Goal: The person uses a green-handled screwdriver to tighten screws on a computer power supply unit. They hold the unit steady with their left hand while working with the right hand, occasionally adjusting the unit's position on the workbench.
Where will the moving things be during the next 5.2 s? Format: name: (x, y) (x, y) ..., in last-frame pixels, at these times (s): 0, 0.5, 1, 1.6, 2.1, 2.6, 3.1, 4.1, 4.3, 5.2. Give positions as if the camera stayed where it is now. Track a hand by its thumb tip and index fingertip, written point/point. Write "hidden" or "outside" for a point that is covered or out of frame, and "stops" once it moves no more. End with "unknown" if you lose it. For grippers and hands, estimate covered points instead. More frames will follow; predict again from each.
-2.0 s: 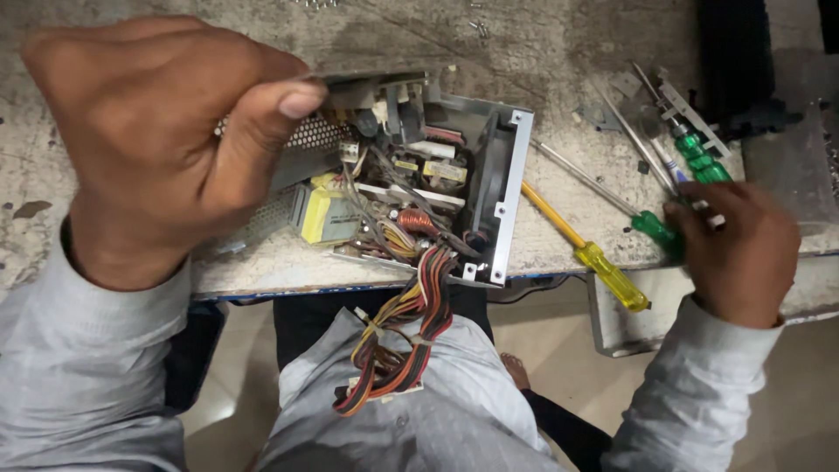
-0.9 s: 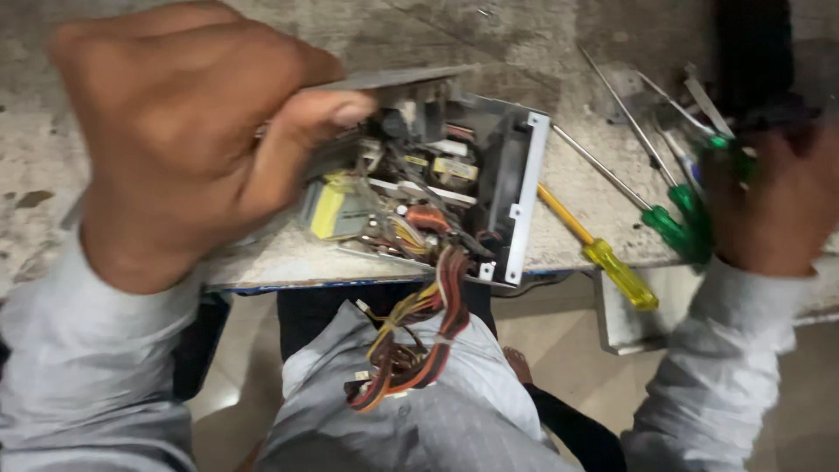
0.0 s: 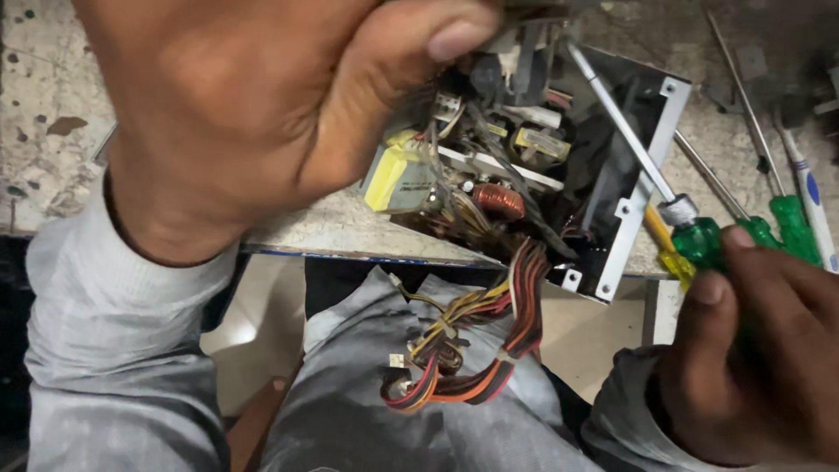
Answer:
green-handled screwdriver with metal collar: (679, 214) (661, 254) (629, 256) (613, 255) (608, 255) (587, 258) (578, 254) (540, 248) (543, 248) (562, 248)
open power supply unit with coloured wires: (522, 170) (513, 173) (500, 174) (481, 168) (478, 170) (509, 172) (522, 166) (542, 178) (540, 181) (526, 171)
grey perforated metal cover: (492, 29) (512, 28) (503, 16) outside outside (482, 15) (453, 14) (495, 35) (495, 36) (474, 45)
left hand: (365, 91)/(372, 52) (390, 101)/(403, 48) (408, 95)/(437, 26) (432, 69)/outside (415, 75)/outside (440, 46)/(358, 49) (447, 59)/(381, 44) (507, 86)/(464, 29) (502, 93)/(458, 48) (472, 114)/(443, 38)
right hand: (708, 294)/(728, 263) (693, 321)/(718, 286) (646, 334)/(678, 308) (630, 325)/(657, 287) (624, 332)/(648, 307) (595, 326)/(620, 288) (585, 315)/(610, 285) (549, 290)/(570, 243) (548, 290)/(574, 244) (550, 264)/(593, 239)

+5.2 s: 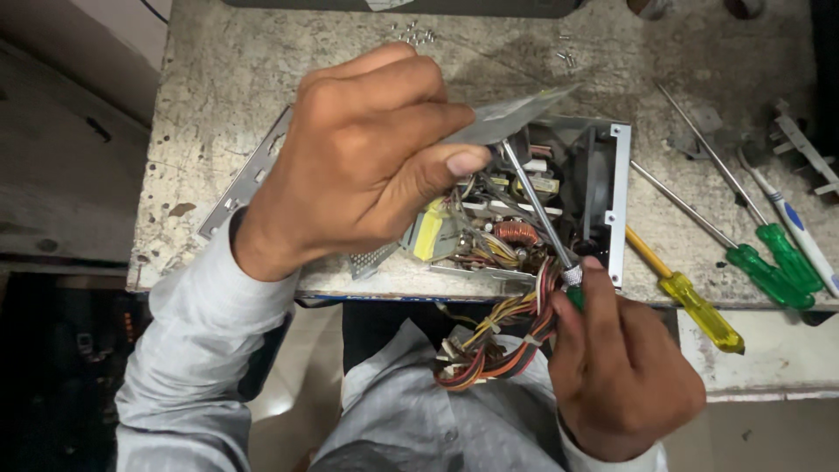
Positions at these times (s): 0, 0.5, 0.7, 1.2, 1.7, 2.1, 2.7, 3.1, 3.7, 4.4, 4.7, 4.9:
green-handled screwdriver with metal collar: (572, 275) (563, 285) (558, 284) (567, 286) (570, 282) (569, 285) (571, 280) (583, 278) (660, 284) (708, 66) (723, 78) (727, 78)
grey perforated metal cover: (475, 128) (477, 128) (478, 129) (473, 130) (462, 132) (462, 135) (461, 136) (461, 139) (463, 136) (422, 163) (436, 158) (422, 195)
left hand: (476, 169)/(456, 126) (478, 171)/(453, 131) (474, 174)/(460, 128) (478, 170)/(455, 132) (476, 166)/(444, 126) (466, 171)/(469, 120) (458, 161)/(474, 115) (463, 164)/(474, 123) (457, 164)/(475, 120) (503, 176)/(552, 167) (466, 234)/(505, 165) (415, 281)/(462, 206)
right hand: (564, 291)/(594, 263) (579, 322)/(586, 261) (560, 313)/(567, 257) (578, 332)/(585, 254) (597, 326)/(600, 270) (586, 322)/(597, 275) (590, 318)/(604, 270) (581, 317)/(604, 289) (684, 304)/(704, 279) (689, 115)/(654, 115) (689, 126)/(647, 137) (689, 129)/(645, 140)

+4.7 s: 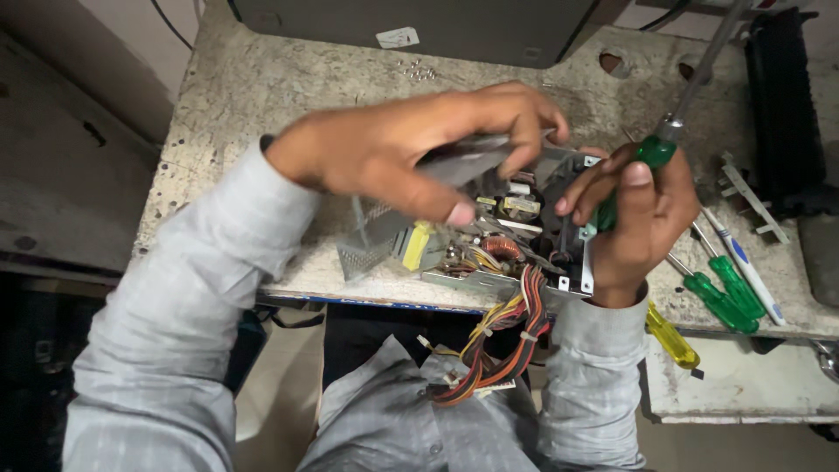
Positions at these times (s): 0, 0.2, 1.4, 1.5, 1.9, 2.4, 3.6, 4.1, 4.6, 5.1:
green-handled screwdriver with metal collar: (669, 128) (672, 128) (644, 136) (649, 145) (650, 152) (653, 159) (521, 361) outside (454, 326) (482, 295)
grey perforated metal cover: (439, 173) (425, 203) (418, 190) (428, 189) (402, 184) (394, 184) (423, 178) (417, 176) (416, 181) (424, 174)
left hand: (461, 237)/(495, 183) (415, 277)/(458, 214) (410, 270)/(457, 207) (430, 270)/(475, 204) (436, 220)/(493, 177) (413, 223)/(473, 180) (401, 232)/(449, 183) (411, 225)/(465, 178) (403, 230)/(463, 185) (417, 221)/(477, 179)
right hand: (643, 164)/(611, 172) (643, 166)/(610, 175) (621, 176)/(599, 175) (623, 179)/(604, 168) (623, 188)/(605, 184) (624, 196)/(605, 186) (510, 392)/(556, 362) outside (439, 345)/(443, 346) (480, 333)/(501, 292)

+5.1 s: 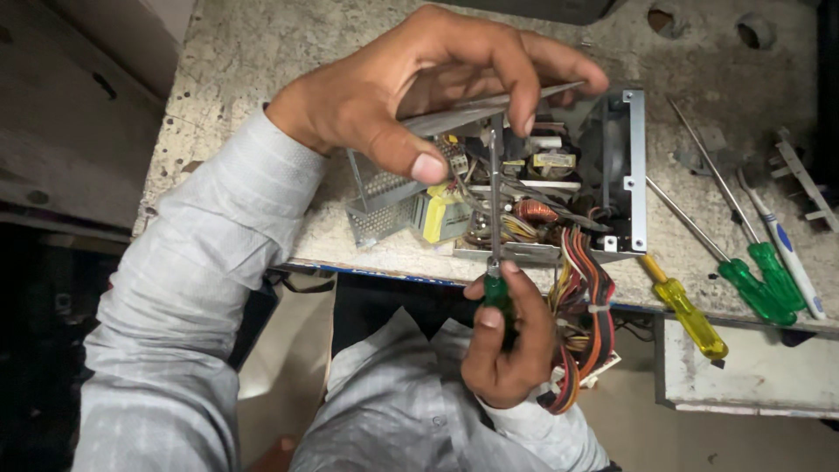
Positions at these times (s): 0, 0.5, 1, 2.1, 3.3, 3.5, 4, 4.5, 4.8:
green-handled screwdriver with metal collar: (494, 267) (495, 263) (501, 265) (519, 263) (529, 263) (527, 264) (539, 260) (532, 264) (536, 258)
left hand: (429, 178)/(497, 135) (427, 180)/(498, 132) (428, 181)/(498, 132) (448, 202)/(546, 153) (460, 199)/(564, 142) (463, 195)/(564, 140) (474, 190)/(576, 133) (463, 192)/(565, 131) (465, 189)/(568, 127)
right hand: (490, 306)/(515, 265) (495, 296)/(512, 254) (502, 298)/(517, 256) (508, 278)/(527, 254) (528, 281)/(534, 250) (526, 280)/(540, 252) (528, 284)/(558, 257) (563, 305)/(554, 244) (537, 284)/(556, 256)

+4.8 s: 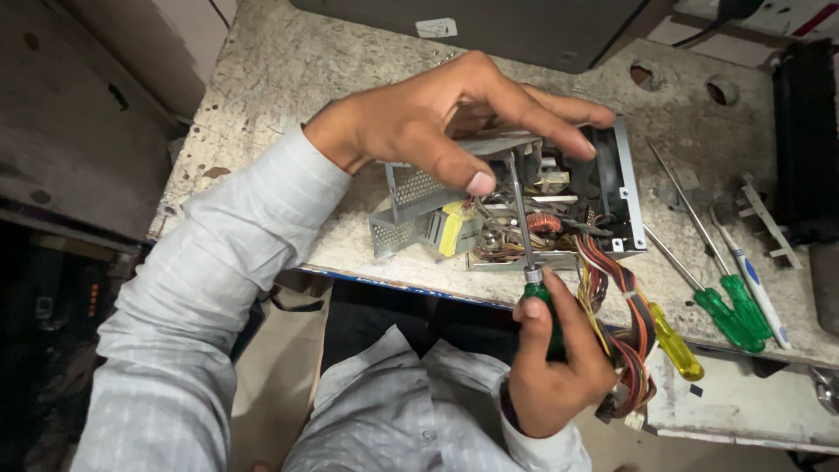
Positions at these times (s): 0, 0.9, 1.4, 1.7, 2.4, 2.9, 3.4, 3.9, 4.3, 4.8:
right hand: (533, 301)/(550, 275) (535, 288)/(563, 270) (532, 281)/(562, 262) (549, 304)/(555, 267) (536, 302)/(550, 267) (529, 295)/(556, 274) (536, 293)/(550, 268) (533, 296)/(547, 269) (529, 295)/(548, 269) (528, 292)/(552, 277)

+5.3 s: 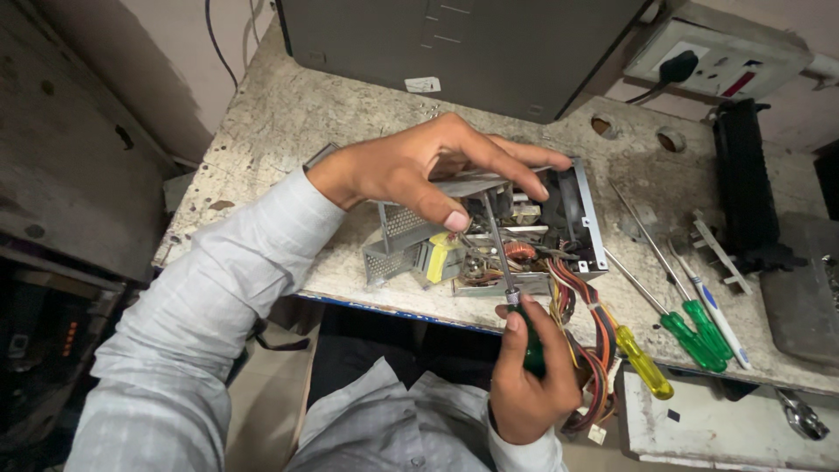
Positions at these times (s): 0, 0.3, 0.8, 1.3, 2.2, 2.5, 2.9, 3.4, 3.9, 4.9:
right hand: (515, 317)/(528, 301) (512, 314)/(533, 305) (510, 318)/(526, 300) (515, 316)/(542, 311) (507, 314)/(532, 334) (524, 320)/(538, 310) (519, 310)/(543, 303) (523, 312)/(546, 305) (525, 318)/(536, 298) (524, 317)/(552, 323)

